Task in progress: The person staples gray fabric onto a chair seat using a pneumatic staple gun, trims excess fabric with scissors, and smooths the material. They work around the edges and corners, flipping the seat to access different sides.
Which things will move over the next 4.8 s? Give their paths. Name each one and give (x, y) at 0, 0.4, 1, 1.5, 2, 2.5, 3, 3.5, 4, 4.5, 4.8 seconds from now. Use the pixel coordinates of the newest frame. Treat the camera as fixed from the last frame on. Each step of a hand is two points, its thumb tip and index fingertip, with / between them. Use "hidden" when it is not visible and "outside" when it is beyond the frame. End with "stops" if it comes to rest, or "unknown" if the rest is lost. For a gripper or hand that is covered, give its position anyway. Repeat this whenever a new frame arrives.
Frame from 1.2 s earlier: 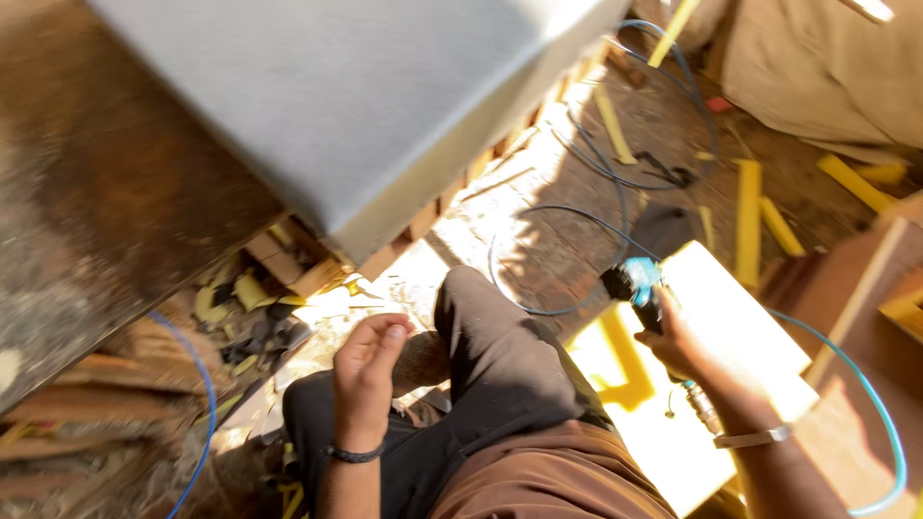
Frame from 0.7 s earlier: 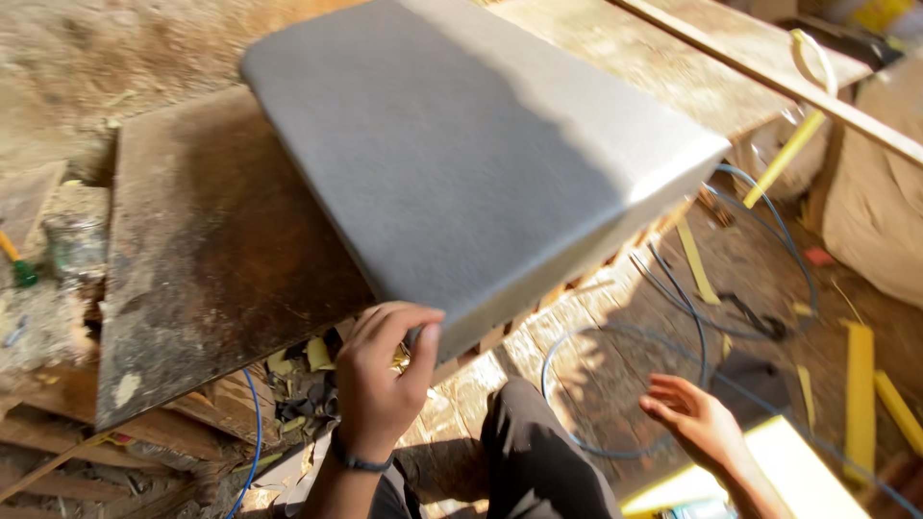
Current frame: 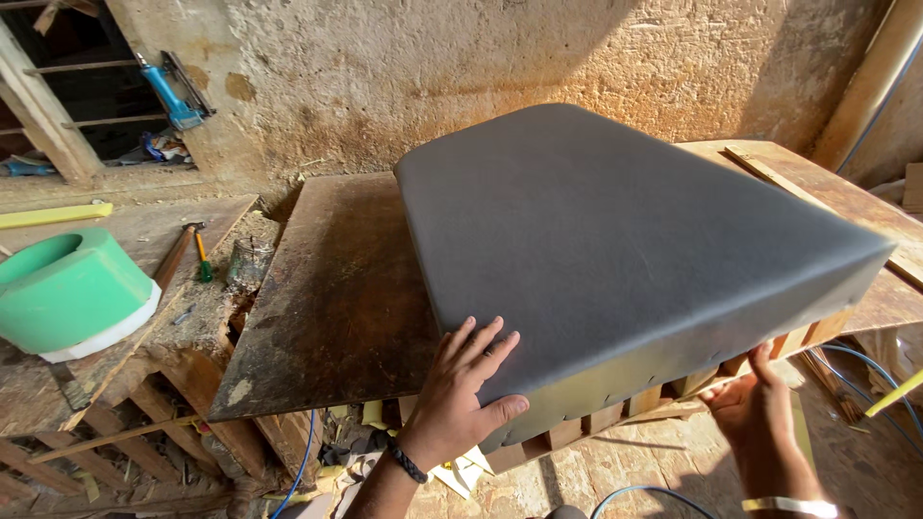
gray upholstered wooden seat with yellow foam: (613, 267) (580, 177) (494, 180) (498, 304) (477, 299) (458, 299) (490, 288) (492, 306) (486, 279) (442, 297) (443, 289)
left hand: (530, 403)/(514, 335) (530, 395)/(496, 318) (422, 177)/(484, 190) (602, 419)/(608, 418) (263, 309)/(243, 291) (417, 438)/(388, 407) (360, 307)/(336, 306) (355, 348)/(332, 337) (422, 446)/(348, 413) (276, 375)/(229, 337) (400, 367)/(381, 322)
right hand: (763, 339)/(734, 344) (756, 127)/(724, 143) (725, 167)/(719, 135) (754, 326)/(755, 300) (501, 356)/(500, 354) (612, 244)/(625, 221) (507, 413)/(513, 386) (610, 378)/(598, 377) (692, 302)/(696, 288) (583, 385)/(633, 336) (466, 377)/(478, 321)

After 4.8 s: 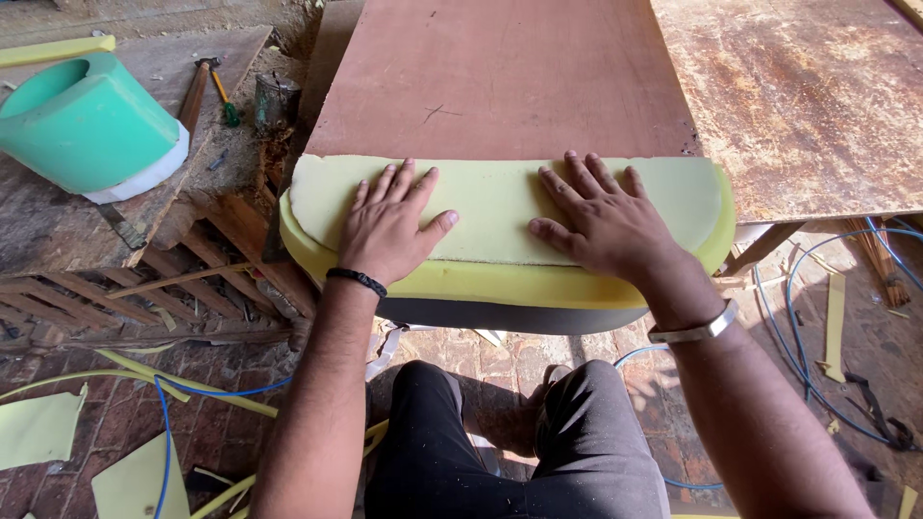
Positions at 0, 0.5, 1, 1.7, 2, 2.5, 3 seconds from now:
left hand: (456, 211)/(433, 163) (460, 211)/(436, 164) (459, 141)/(453, 113) (455, 145)/(440, 118) (453, 143)/(441, 116) (450, 131)/(427, 87) (470, 137)/(446, 97)
right hand: (531, 223)/(545, 163) (539, 224)/(553, 165) (473, 148)/(459, 108) (484, 152)/(493, 118) (486, 156)/(491, 115) (482, 153)/(493, 110) (477, 145)/(493, 85)

